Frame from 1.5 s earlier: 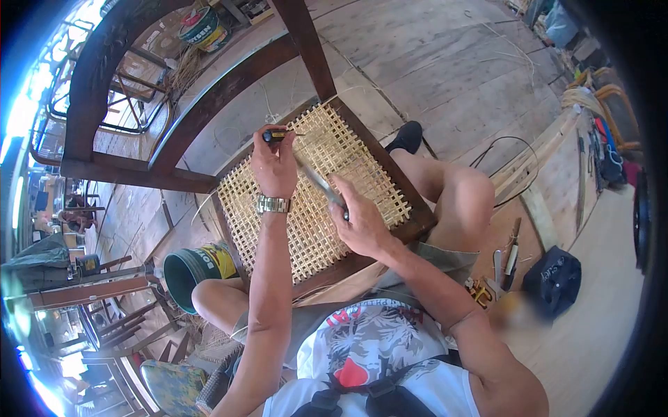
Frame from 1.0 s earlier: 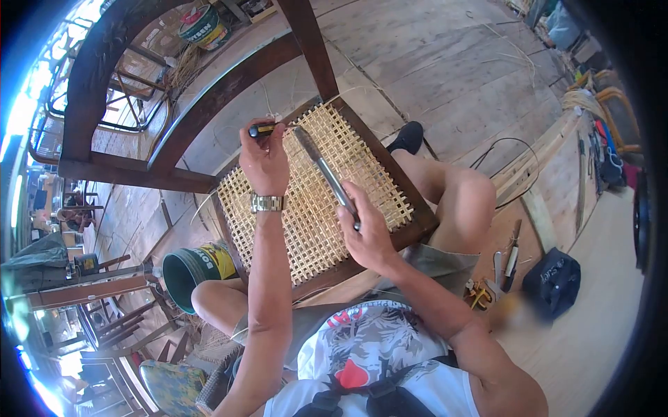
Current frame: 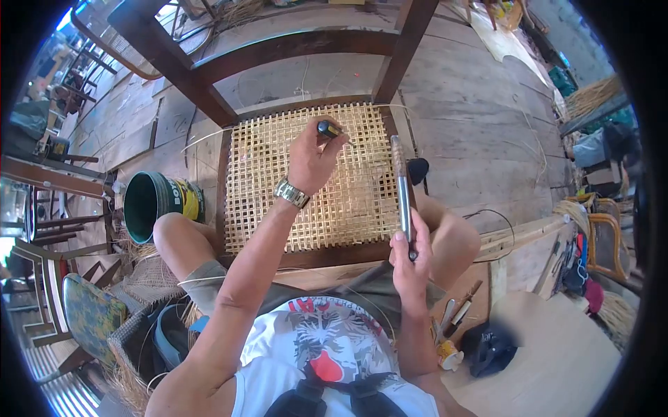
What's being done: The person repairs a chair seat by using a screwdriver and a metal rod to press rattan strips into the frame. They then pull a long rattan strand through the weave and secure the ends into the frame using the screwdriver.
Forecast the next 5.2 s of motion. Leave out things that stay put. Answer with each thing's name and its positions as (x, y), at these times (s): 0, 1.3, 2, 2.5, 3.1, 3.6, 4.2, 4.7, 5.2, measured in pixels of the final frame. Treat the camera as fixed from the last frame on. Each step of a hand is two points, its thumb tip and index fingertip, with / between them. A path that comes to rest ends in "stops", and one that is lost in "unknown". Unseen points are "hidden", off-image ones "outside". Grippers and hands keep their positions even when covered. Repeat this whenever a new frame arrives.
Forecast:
black and yellow screwdriver: (335, 132) (326, 124) (352, 170) (313, 118) (324, 99) (328, 98) (327, 97) (330, 135) (335, 123)
hammer with metal rod handle: (402, 193) (399, 169) (376, 213) (339, 206) (347, 153) (333, 166) (378, 143) (348, 216) (339, 200)
left hand: (345, 139)/(335, 125) (335, 131)/(327, 119) (356, 177)/(350, 162) (324, 122)/(312, 110) (335, 103)/(324, 92) (339, 103)/(329, 92) (337, 104)/(328, 94) (337, 140)/(332, 127) (342, 127)/(336, 115)
right hand: (397, 233)/(408, 210) (401, 208)/(408, 186) (382, 250)/(388, 227) (351, 242)/(356, 218) (351, 181)/(355, 166) (343, 189)/(346, 168) (374, 175)/(381, 157) (357, 254)/(362, 229) (346, 227)/(352, 207)

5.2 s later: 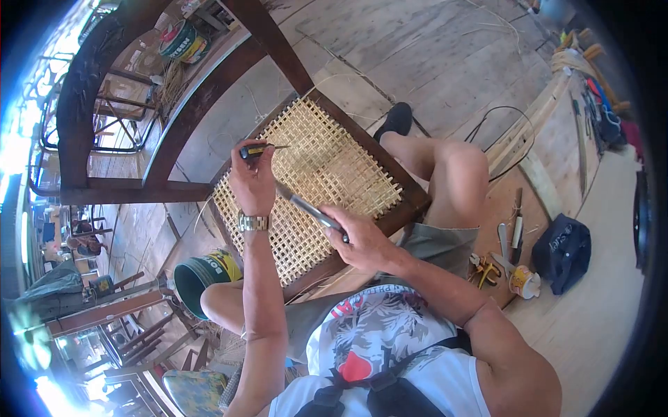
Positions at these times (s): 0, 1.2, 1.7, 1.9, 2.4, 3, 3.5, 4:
black and yellow screwdriver: (262, 149) (274, 149) (271, 216) (272, 207) (289, 185) (294, 194) (283, 202) (289, 201)
hammer with metal rod handle: (309, 210) (333, 155) (390, 213) (361, 248) (396, 179) (355, 214) (348, 244) (351, 248)
left hand: (269, 148)/(258, 142) (282, 149)/(270, 142) (278, 217)/(264, 208) (281, 207)/(268, 199) (300, 187)/(285, 177) (306, 199)/(291, 188) (290, 203)/(275, 195) (299, 202)/(284, 193)
right hand: (329, 228)/(325, 207) (349, 186)/(349, 163) (417, 248)/(412, 224) (391, 277)/(383, 253) (415, 217)/(411, 194) (381, 246)/(375, 220) (379, 272)/(370, 248) (379, 272)/(370, 249)

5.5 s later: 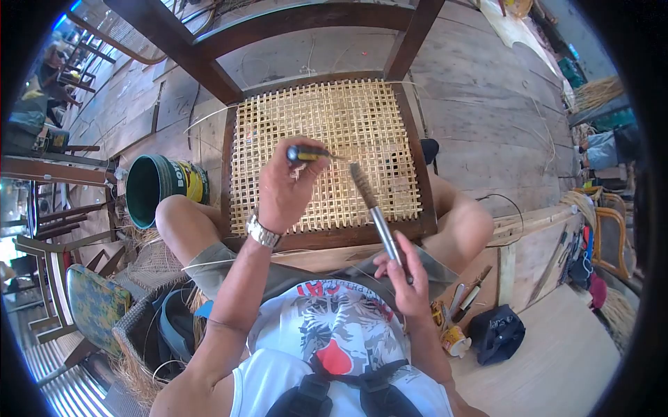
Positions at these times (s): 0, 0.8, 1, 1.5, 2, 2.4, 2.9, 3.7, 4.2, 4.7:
black and yellow screwdriver: (314, 155) (331, 87) (325, 84) (327, 79) (330, 72) (339, 71) (335, 76) (346, 82) (283, 90) (322, 73)
hammer with metal rod handle: (379, 219) (337, 173) (336, 166) (336, 162) (352, 129) (395, 115) (380, 130) (409, 132) (435, 166) (324, 161)
left hand: (323, 163)/(315, 145) (344, 93)/(331, 80) (338, 87)/(325, 77) (338, 83)/(324, 71) (342, 76)/(328, 68) (351, 77)/(338, 66) (349, 83)/(338, 71) (357, 90)/(349, 76) (296, 90)/(285, 82) (332, 81)/(319, 69)
right hand: (389, 261)/(391, 235) (350, 200)/(352, 179) (347, 192)/(348, 168) (347, 184)/(348, 159) (355, 154)/(359, 138) (397, 144)/(402, 130) (389, 156)/(391, 139) (413, 162)/(418, 146) (427, 202)/(429, 179) (340, 190)/(337, 168)

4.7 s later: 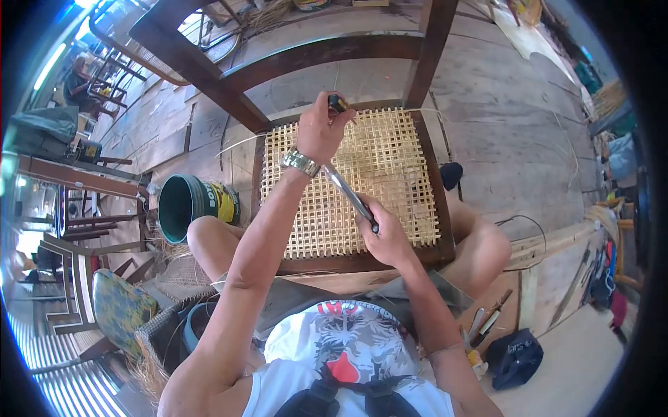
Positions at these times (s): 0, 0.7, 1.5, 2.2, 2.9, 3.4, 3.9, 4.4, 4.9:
black and yellow screwdriver: (341, 106) (347, 111) (348, 98) (288, 160) (283, 184) (272, 185) (273, 184) (269, 179) (318, 117)
hammer with metal rod handle: (347, 190) (362, 185) (351, 181) (342, 215) (330, 213) stops
left hand: (352, 114)/(338, 102) (355, 117)/(345, 107) (353, 107)/(342, 96) (291, 155)/(283, 150) (275, 177)/(277, 175) (260, 179)/(265, 175) (259, 178)/(262, 174) (256, 174)/(258, 168) (328, 118)/(318, 111)
right hand: (360, 218)/(358, 197) (377, 209)/(376, 189) (362, 202)/(359, 183) (362, 255)/(367, 224) (506, 219)/(507, 195) (440, 224)/(442, 199) (428, 231)/(430, 202) (428, 222)/(430, 184) (355, 235)/(358, 215)

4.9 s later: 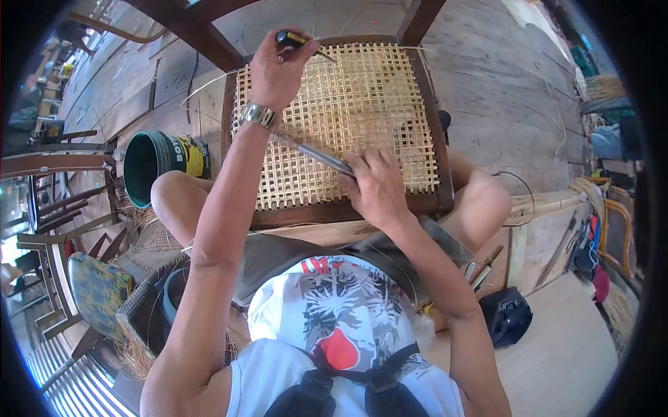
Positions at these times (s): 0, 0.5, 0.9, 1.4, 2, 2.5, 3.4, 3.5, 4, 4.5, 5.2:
black and yellow screwdriver: (303, 44) (299, 27) (325, 36) (317, 40) (302, 39) (317, 39) (308, 32) (306, 27) (289, 47) (319, 59) (274, 62)
hammer with metal rod handle: (318, 155) (364, 133) (334, 132) (330, 134) (338, 119) (333, 118) (341, 103) (333, 114) (386, 106) (388, 111) (389, 122)
left hand: (315, 44)/(302, 37) (317, 30)/(304, 21) (336, 43)/(326, 32) (330, 47)/(317, 37) (319, 41)/(306, 33) (331, 43)/(317, 34) (325, 38)/(310, 28) (321, 31)/(304, 22) (301, 45)/(286, 38) (332, 69)/(321, 54) (289, 64)/(276, 53)
right hand: (345, 178)/(349, 155) (366, 186)/(373, 160) (352, 161)/(351, 131) (343, 164)/(341, 133) (353, 153)/(357, 125) (348, 142)/(348, 113) (348, 142)/(353, 115) (347, 149)/(353, 118) (386, 149)/(392, 123) (388, 152)/(396, 127) (390, 168)/(395, 142)

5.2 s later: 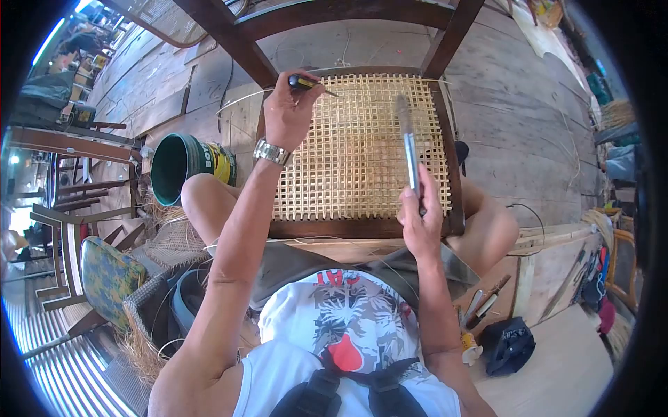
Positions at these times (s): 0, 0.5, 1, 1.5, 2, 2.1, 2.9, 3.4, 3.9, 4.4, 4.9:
black and yellow screwdriver: (311, 85) (330, 84) (332, 89) (323, 106) (337, 71) (345, 69) (364, 81) (357, 82) (366, 68) (374, 65) (373, 66)
hammer with metal rod handle: (409, 149) (358, 149) (394, 143) (382, 174) (422, 149) (401, 151) (398, 128) (424, 148) (387, 151) (428, 114) (412, 131)
left hand: (324, 89)/(313, 78) (342, 90)/(334, 78) (345, 96)/(334, 81) (332, 111)/(325, 98) (349, 75)/(338, 62) (356, 75)/(345, 63) (372, 86)/(365, 73) (367, 88)/(358, 75) (376, 75)/(368, 64) (385, 71)/(375, 60) (385, 72)/(375, 59)
right hand: (407, 191)/(413, 168) (367, 182)/(371, 160) (396, 184)/(405, 158) (387, 216)/(397, 191) (417, 186)/(426, 168) (403, 186)/(411, 165) (401, 159)/(407, 140) (423, 184)/(428, 164) (396, 181)/(398, 160) (423, 143)/(430, 127) (414, 163)/(419, 146)

